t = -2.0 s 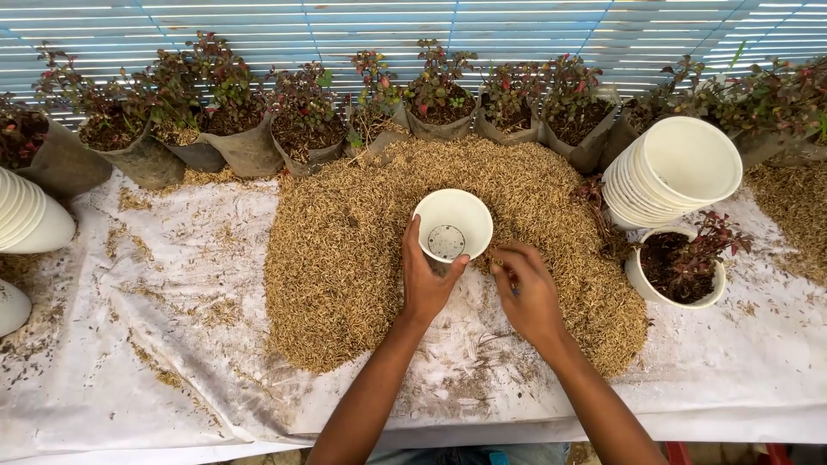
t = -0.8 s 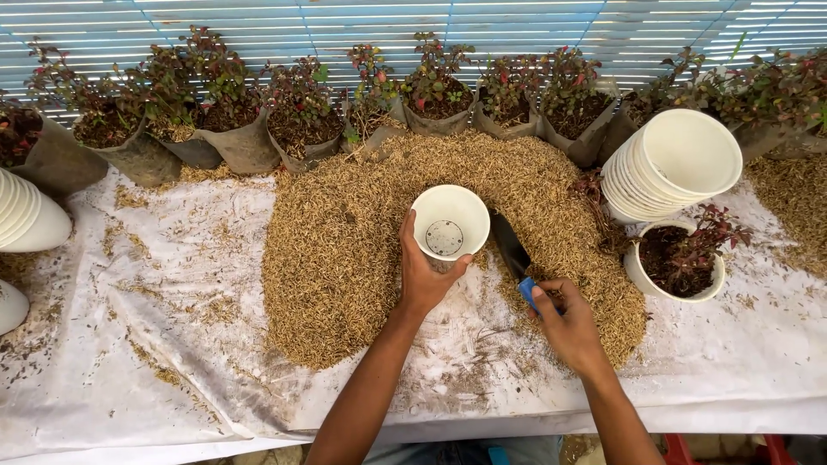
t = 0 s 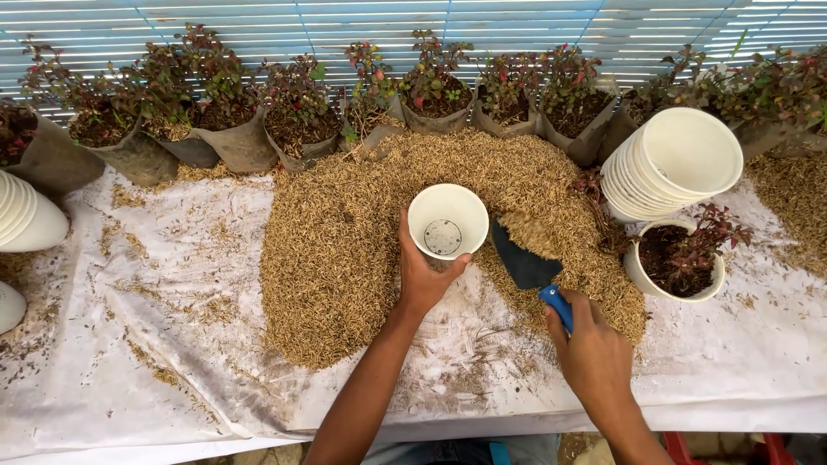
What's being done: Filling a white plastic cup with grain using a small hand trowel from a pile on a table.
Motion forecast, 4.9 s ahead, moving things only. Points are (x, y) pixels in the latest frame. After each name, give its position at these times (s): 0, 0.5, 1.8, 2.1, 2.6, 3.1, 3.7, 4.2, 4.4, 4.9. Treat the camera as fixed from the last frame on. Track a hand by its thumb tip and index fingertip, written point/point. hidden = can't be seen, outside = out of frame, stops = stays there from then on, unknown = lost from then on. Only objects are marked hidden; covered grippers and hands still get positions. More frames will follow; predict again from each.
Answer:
black hand trowel with blue handle: (536, 273) (503, 226) (506, 286) (535, 270) (498, 231) (495, 184) (506, 200) (502, 214) (482, 218) (505, 211)
right hand: (546, 313)/(563, 296) (525, 263)/(533, 247) (517, 320)/(522, 293) (546, 308)/(555, 282) (522, 271)/(520, 246) (513, 223)/(500, 204) (467, 231)/(476, 208) (486, 227)/(481, 222) (468, 235)/(466, 230) (490, 221)/(490, 212)

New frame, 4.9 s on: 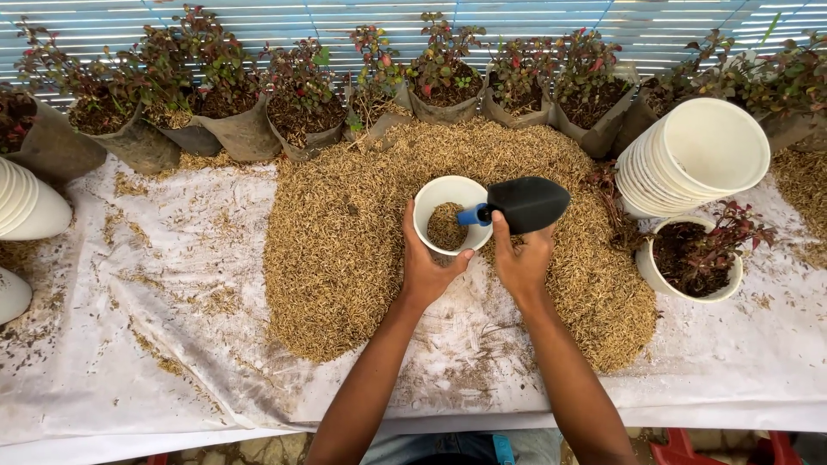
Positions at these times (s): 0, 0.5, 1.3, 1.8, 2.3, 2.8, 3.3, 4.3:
black hand trowel with blue handle: (514, 207) (506, 210) (507, 210) (495, 214) (516, 209) (505, 213) (490, 216) (511, 211)
right hand: (498, 216)/(499, 208) (492, 226)/(489, 220) (490, 221)/(488, 215) (478, 230)/(476, 225) (503, 219)/(500, 208) (489, 225)/(490, 215) (473, 229)/(473, 221) (498, 222)/(495, 212)

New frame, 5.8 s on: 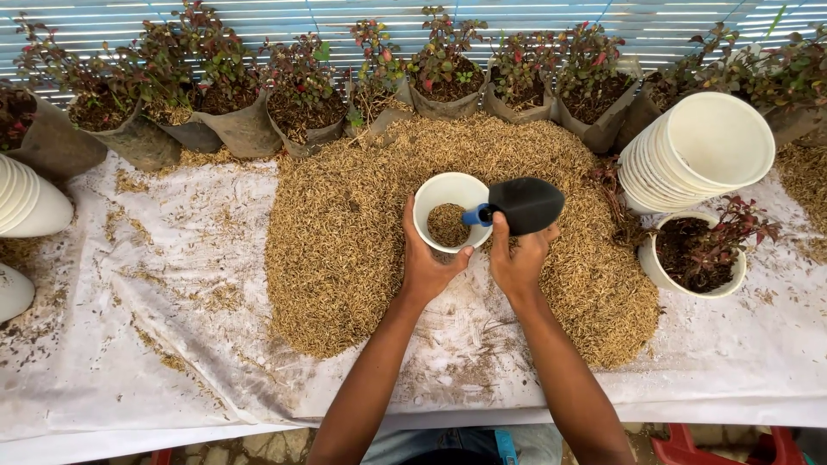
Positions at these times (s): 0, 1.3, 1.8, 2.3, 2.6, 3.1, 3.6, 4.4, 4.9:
black hand trowel with blue handle: (514, 208) (509, 210) (501, 213) (513, 210) (534, 204) (562, 201) (577, 212) (505, 289) (526, 273)
right hand: (497, 214)/(497, 206) (494, 221)/(493, 210) (486, 229)/(482, 223) (495, 220)/(496, 210) (523, 220)/(514, 210) (558, 205)/(545, 203) (578, 238)/(575, 204) (517, 319)/(516, 298) (534, 307)/(538, 282)

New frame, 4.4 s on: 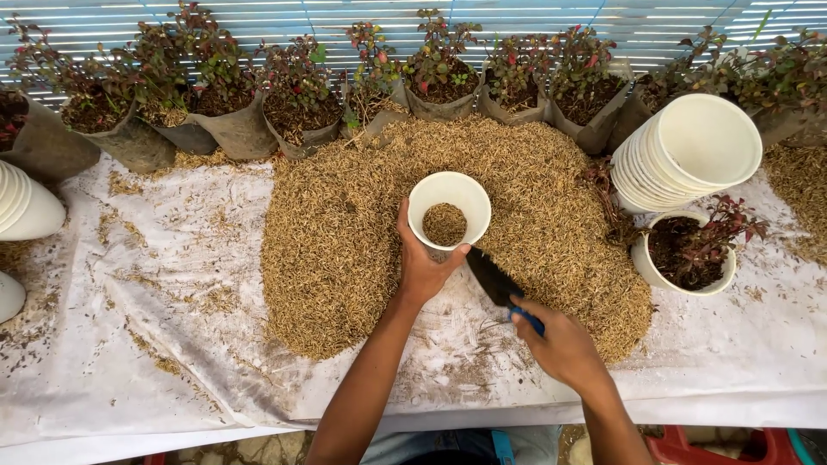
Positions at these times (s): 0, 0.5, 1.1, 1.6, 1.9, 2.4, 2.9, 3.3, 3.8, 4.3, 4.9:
black hand trowel with blue handle: (501, 288) (522, 272) (501, 218) (509, 294) (500, 276) (523, 268) (498, 222) (489, 172) (543, 186) (492, 211) (505, 202)
right hand: (513, 317)/(512, 297) (530, 306)/(533, 281) (517, 256)/(517, 230) (526, 337)/(515, 320) (506, 306)/(504, 291) (534, 306)/(537, 289) (518, 260)/(516, 238) (492, 209)/(495, 186) (499, 212)/(518, 191) (481, 225)/(470, 210) (494, 216)/(486, 212)

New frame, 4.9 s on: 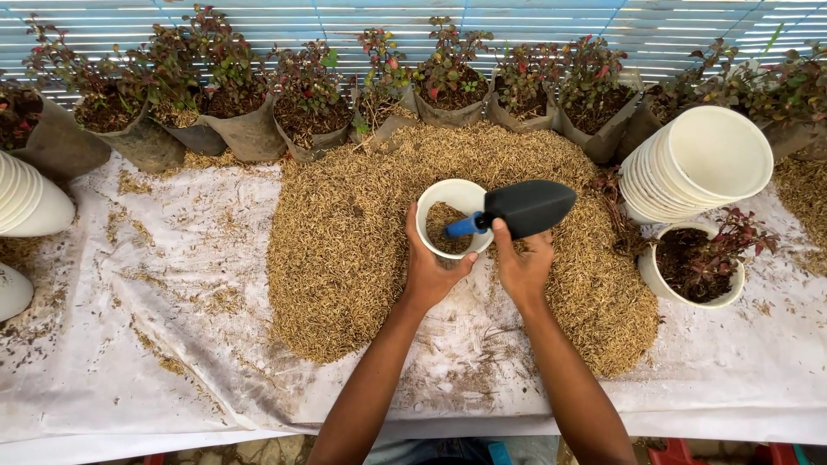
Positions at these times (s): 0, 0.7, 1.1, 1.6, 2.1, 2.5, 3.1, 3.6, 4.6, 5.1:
black hand trowel with blue handle: (513, 211) (519, 212) (518, 214) (502, 215) (498, 216) (516, 219) (525, 217) (512, 218) (492, 222) (496, 219)
right hand: (502, 224)/(493, 220) (502, 224)/(498, 214) (500, 231)/(493, 225) (486, 230)/(479, 227) (488, 230)/(482, 227) (499, 231)/(495, 227) (511, 226)/(508, 215) (503, 230)/(497, 222) (481, 238)/(477, 232) (481, 235)/(478, 227)

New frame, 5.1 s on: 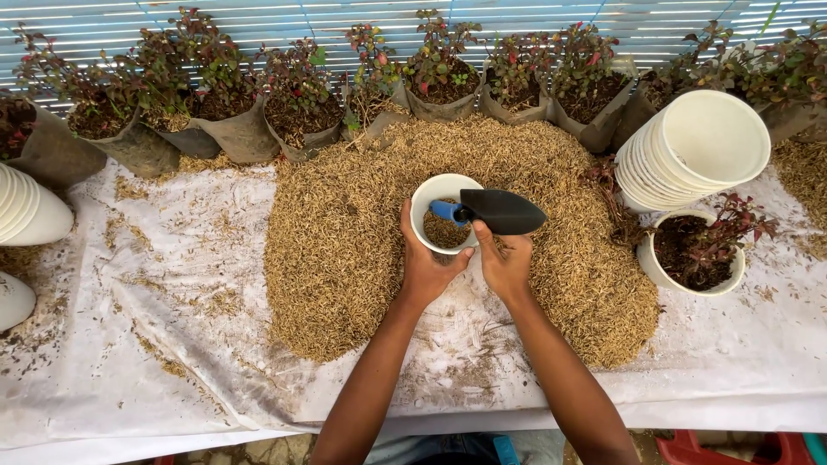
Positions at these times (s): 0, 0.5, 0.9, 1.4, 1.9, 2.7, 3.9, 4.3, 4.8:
black hand trowel with blue handle: (490, 212) (502, 209) (509, 208) (512, 209) (501, 208) (503, 215) (495, 215) (496, 217) (485, 219)
right hand: (476, 229)/(473, 221) (486, 223)/(486, 213) (494, 223)/(493, 213) (496, 219)/(495, 213) (494, 224)/(489, 218) (483, 226)/(483, 220) (474, 225)/(476, 219) (471, 227)/(472, 222) (465, 227)/(465, 234)

